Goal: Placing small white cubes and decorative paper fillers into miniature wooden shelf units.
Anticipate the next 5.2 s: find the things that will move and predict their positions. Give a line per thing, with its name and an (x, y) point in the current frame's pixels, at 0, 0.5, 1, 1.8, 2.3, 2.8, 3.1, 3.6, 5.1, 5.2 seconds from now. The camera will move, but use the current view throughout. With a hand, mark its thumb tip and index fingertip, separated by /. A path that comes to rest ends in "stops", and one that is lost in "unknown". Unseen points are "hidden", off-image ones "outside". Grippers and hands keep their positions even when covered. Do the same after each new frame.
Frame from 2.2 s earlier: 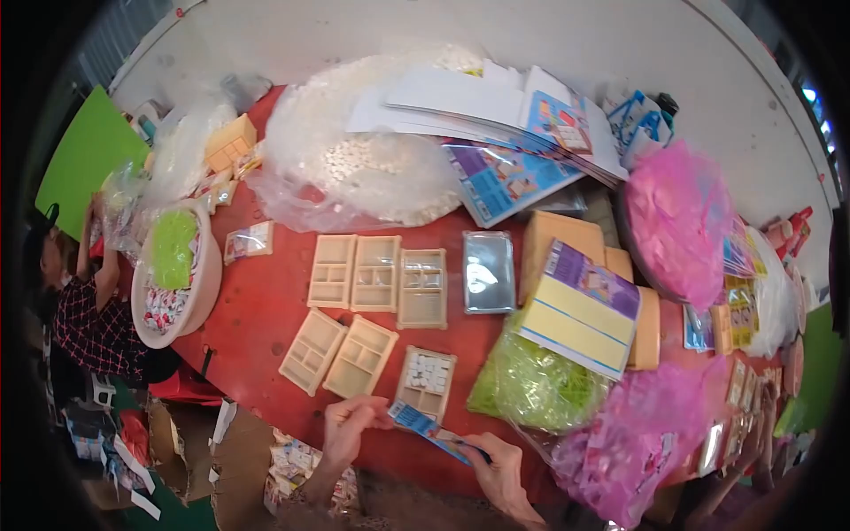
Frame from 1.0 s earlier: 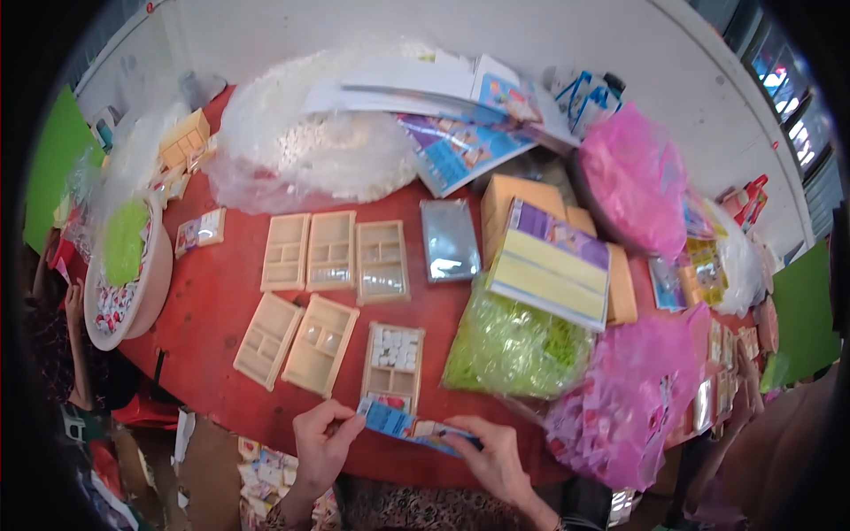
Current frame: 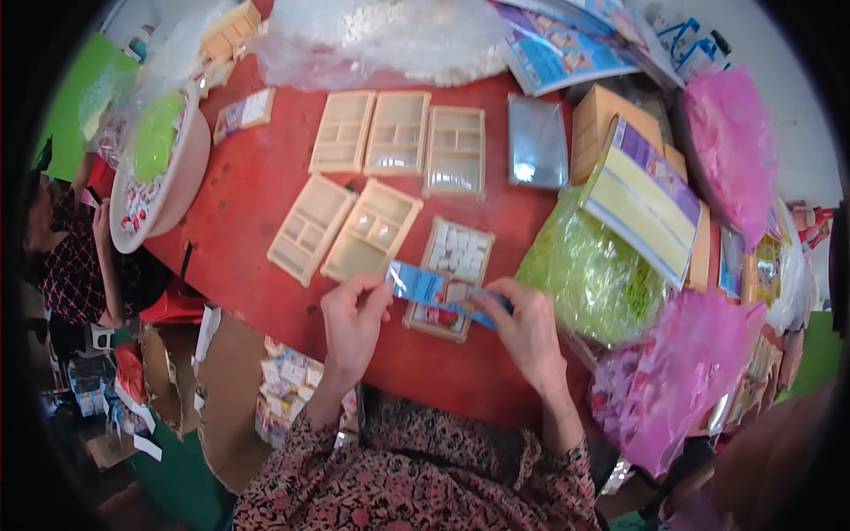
blue printed label strip: (446, 293) (449, 302) (443, 292) (444, 274) (483, 244) (463, 291) (442, 321) (443, 319) (390, 377) (388, 379)
beige tray filled with white cubes: (450, 276) (450, 276) (450, 276) (450, 276) (450, 280) (458, 311) (454, 312) (454, 312) (397, 363) (395, 364)
left hand: (387, 288)/(391, 293) (390, 292)/(392, 297) (393, 286)/(387, 290) (388, 275)/(384, 272) (465, 320)/(431, 270) (460, 354)/(433, 303) (417, 319)/(413, 302) (420, 300)/(419, 301) (365, 369)/(357, 368) (363, 373)/(357, 372)
right hand: (485, 301)/(488, 300) (484, 309)/(488, 307) (477, 293)/(483, 291) (483, 280)/(490, 283) (525, 267)/(527, 269) (497, 308)/(500, 312) (476, 329)/(478, 331) (474, 329)/(481, 329) (421, 370)/(434, 371) (419, 373)/(433, 373)

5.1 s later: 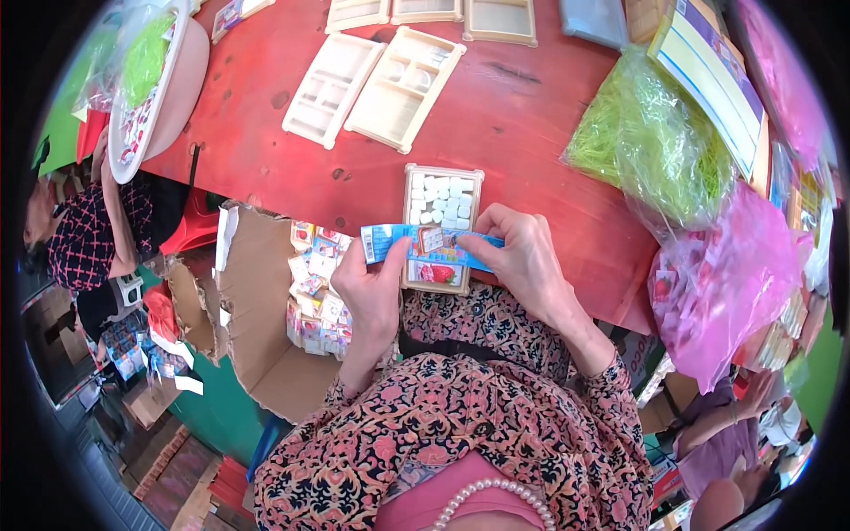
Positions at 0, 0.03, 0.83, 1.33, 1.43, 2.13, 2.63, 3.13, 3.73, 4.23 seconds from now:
blue printed label strip: (432, 244) (429, 247) (438, 225) (495, 196) (499, 197) (534, 186) (542, 190) (541, 182) (578, 188) (649, 267)
beige tray filled with white cubes: (440, 227) (437, 229) (436, 200) (500, 163) (502, 162) (544, 153) (550, 156) (553, 151) (602, 163) (694, 247)
left hand: (401, 238)/(392, 238) (399, 243)/(391, 242) (398, 230)/(392, 215) (458, 203)/(444, 184) (465, 204)/(451, 186) (505, 194)/(507, 164) (489, 168)/(508, 148) (487, 158)/(506, 145) (552, 156)/(571, 155) (630, 254)/(637, 242)
right hand: (469, 234)/(483, 236) (466, 238)/(482, 238) (472, 229)/(500, 192) (543, 186)/(525, 169) (551, 185)/(531, 167) (586, 181)/(567, 163) (591, 182)/(570, 169) (592, 177)/(571, 161) (630, 176)/(607, 143) (685, 231)/(654, 206)

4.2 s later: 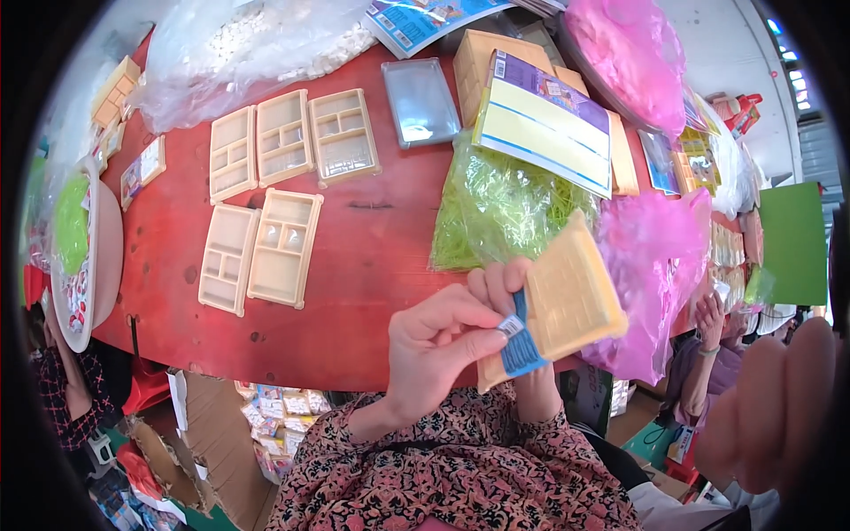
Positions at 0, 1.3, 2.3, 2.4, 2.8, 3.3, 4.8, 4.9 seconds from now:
blue printed label strip: (518, 339) (549, 339) (570, 331) (567, 331) (566, 332) (583, 334) (591, 340) (591, 339)
beige tray filled with white cubes: (555, 303) (587, 318) (606, 311) (603, 309) (603, 318) (621, 324) stops
left hand: (498, 335)/(499, 325) (536, 344)/(526, 335) (551, 331)/(550, 316) (549, 331)/(549, 318) (551, 331)/(549, 319) (564, 333)/(562, 330) (572, 354)/(572, 345) (573, 351)/(573, 342)
right hand: (541, 294)/(508, 286) (557, 297)/(539, 310) (589, 295)/(556, 291) (587, 296)/(554, 290) (574, 288)/(566, 298) (598, 288)/(593, 301) (600, 308)/(605, 314) (602, 307)/(607, 312)

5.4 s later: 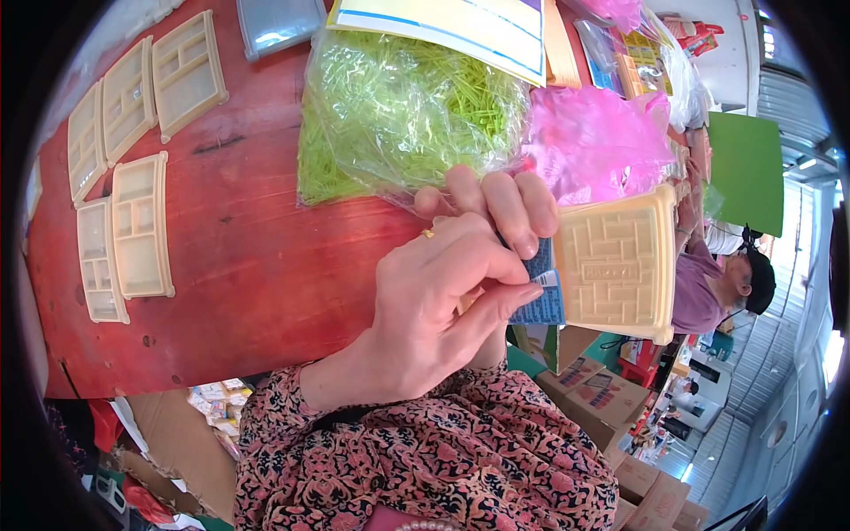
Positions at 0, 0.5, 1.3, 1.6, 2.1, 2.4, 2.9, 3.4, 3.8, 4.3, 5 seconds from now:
blue printed label strip: (539, 284) (537, 295) (541, 281) (530, 269) (531, 264) (533, 264) (512, 254) (393, 238) (276, 286) (255, 264) (291, 206)
beige tray filled with white cubes: (582, 267) (585, 277) (589, 268) (575, 259) (574, 252) (576, 252) (557, 238) (382, 200) (256, 255) (238, 249) (283, 187)
empty beige compartment tray: (142, 226) (142, 226) (142, 226) (142, 226) (142, 226) (142, 226) (142, 226) (142, 226) (142, 226) (142, 226) (117, 236)
left hand: (525, 294)/(517, 277) (509, 322)/(526, 305) (530, 287)/(522, 274) (509, 270)/(506, 266) (512, 263)/(508, 253) (498, 263)/(498, 251) (484, 261)/(477, 238) (376, 250)/(383, 206) (256, 296)/(260, 254) (234, 274)/(245, 245) (184, 224)/(130, 193)
right hand: (551, 212)/(540, 238) (564, 235)/(554, 257) (565, 212)/(565, 247) (551, 217)/(553, 234) (559, 209)/(553, 232) (561, 211)/(560, 228) (536, 214)/(533, 212) (444, 216)/(435, 184) (301, 261)/(294, 249) (295, 260)/(291, 265) (339, 215)/(314, 229)

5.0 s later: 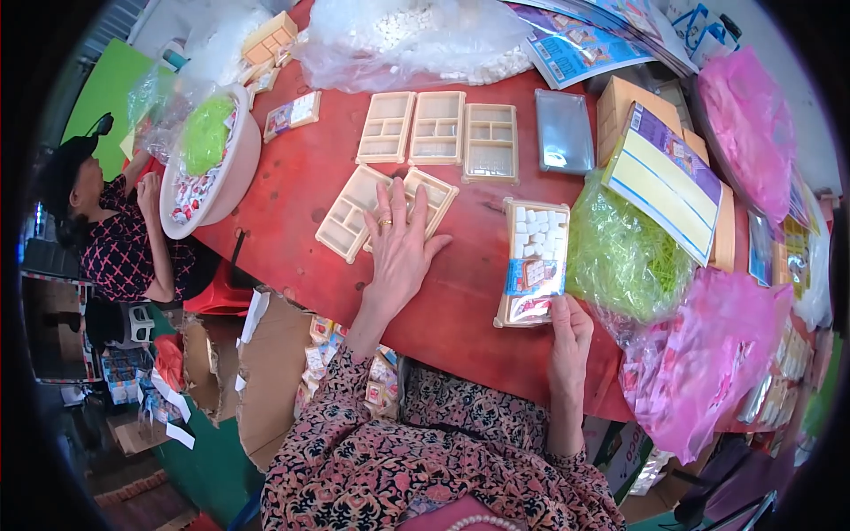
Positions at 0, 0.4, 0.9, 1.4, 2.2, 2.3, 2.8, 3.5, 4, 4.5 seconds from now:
blue printed label strip: (534, 276) (527, 274) (517, 278) (524, 279) (524, 279) (524, 280) (519, 280) (545, 277) stops
beige tray filled with white cubes: (535, 262) (526, 259) (515, 263) (523, 264) (523, 265) (522, 265) (518, 266) (547, 263) stops
empty beige compartment tray: (417, 210) (390, 225) (380, 215) (380, 215) (380, 215) (380, 215) (370, 226) (507, 239) (501, 172) (497, 155)
empty beige compartment tray: (352, 212) (331, 230) (314, 223) stops
empty beige compartment tray: (490, 142) (490, 142) (490, 142) (486, 135) (431, 136) (434, 132) (442, 160) (442, 160) (442, 160) (441, 136)
empty beige compartment tray: (437, 127) (437, 127) (437, 127) (432, 121) (380, 129) stops
empty beige compartment tray: (386, 127) (386, 127) (386, 127) (383, 125) (340, 127) stops
left hand: (443, 238)/(420, 190) (423, 248)/(392, 202) (375, 200)/(355, 161) (493, 159)/(477, 111) (439, 170)/(429, 124) (454, 204)/(449, 151) (426, 283)/(387, 232) (508, 308)/(537, 271) (514, 222)/(520, 180) (500, 199)/(482, 143)

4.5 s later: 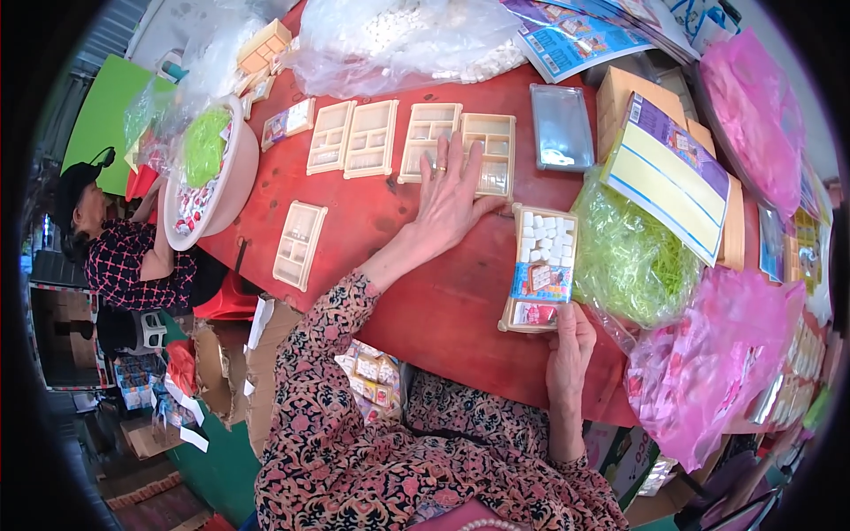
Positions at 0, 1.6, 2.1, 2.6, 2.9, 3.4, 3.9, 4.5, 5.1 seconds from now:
empty beige compartment tray: (486, 158) (485, 136) stops
empty beige compartment tray: (300, 244) (300, 244) (300, 244) (300, 244) (300, 244) (300, 244) (306, 242) (309, 222) (318, 230)
empty beige compartment tray: (429, 141) (434, 128) (434, 128) (435, 126) (436, 124) (431, 127) (425, 132) stops

